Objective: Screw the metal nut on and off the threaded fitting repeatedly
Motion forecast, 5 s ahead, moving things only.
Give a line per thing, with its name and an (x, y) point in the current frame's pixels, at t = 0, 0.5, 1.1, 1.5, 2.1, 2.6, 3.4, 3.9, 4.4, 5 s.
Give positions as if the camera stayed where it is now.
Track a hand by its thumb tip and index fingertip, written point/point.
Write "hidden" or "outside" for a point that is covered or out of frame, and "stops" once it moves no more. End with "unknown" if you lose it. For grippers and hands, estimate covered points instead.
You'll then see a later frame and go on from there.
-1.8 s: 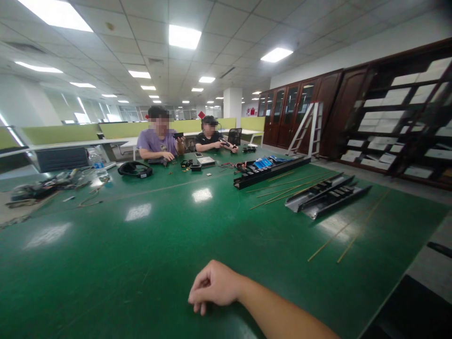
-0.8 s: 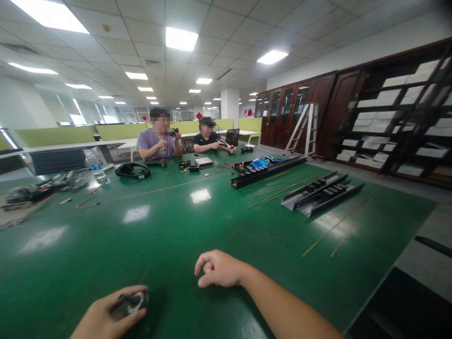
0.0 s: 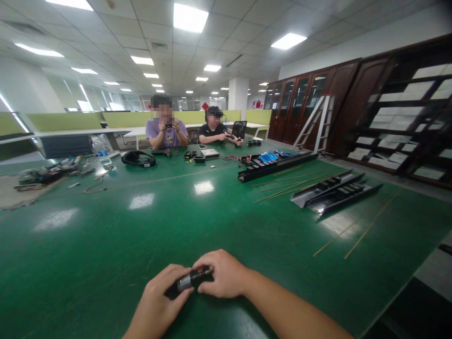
right hand: (199, 293)/(192, 274) (198, 289)/(192, 274) (198, 286)/(194, 277) (198, 286)/(194, 278) (198, 285)/(194, 279) (198, 285)/(195, 278) (199, 285)/(195, 278) (198, 287)/(196, 278) (199, 283)/(199, 276) (200, 280)/(200, 273)

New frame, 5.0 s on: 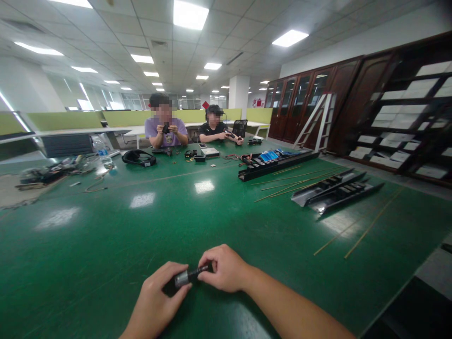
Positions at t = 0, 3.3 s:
right hand: (200, 279)/(200, 271) (197, 290)/(196, 284)

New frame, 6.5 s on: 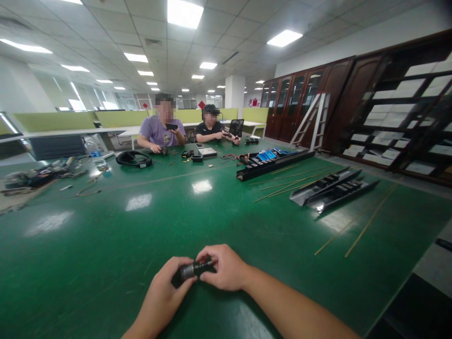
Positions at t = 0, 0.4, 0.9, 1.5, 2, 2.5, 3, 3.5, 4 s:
right hand: (203, 280)/(197, 265) (202, 278)/(196, 268) (202, 276)/(197, 268) (203, 274)/(198, 269) (203, 274)/(197, 268) (202, 274)/(200, 267) (202, 270)/(201, 266) (204, 266)/(203, 263) (205, 262)/(204, 260)

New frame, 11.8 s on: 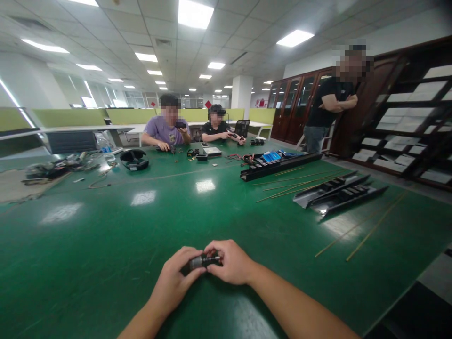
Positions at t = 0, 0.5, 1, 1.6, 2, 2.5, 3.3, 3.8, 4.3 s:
left hand: (203, 269)/(203, 256) (202, 267)/(200, 255) (204, 269)/(200, 257) (203, 268)/(201, 257) (203, 268)/(203, 257) (201, 269)/(200, 256) (200, 268)/(199, 256) (198, 265)/(197, 253) (197, 265)/(194, 253)
right hand: (210, 270)/(203, 257) (208, 269)/(203, 259) (207, 266)/(203, 262) (207, 267)/(205, 262) (206, 267)/(204, 263) (208, 265)/(205, 262) (208, 264)/(207, 259) (210, 261)/(209, 256) (211, 259)/(211, 254)

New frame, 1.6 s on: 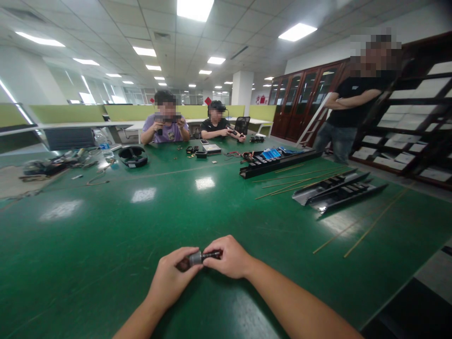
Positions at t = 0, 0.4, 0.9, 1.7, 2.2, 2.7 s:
right hand: (204, 263)/(202, 258) (204, 263)/(202, 260) (205, 262)/(203, 258) (206, 260)/(205, 256) (208, 257)/(207, 252) (209, 255)/(208, 250)

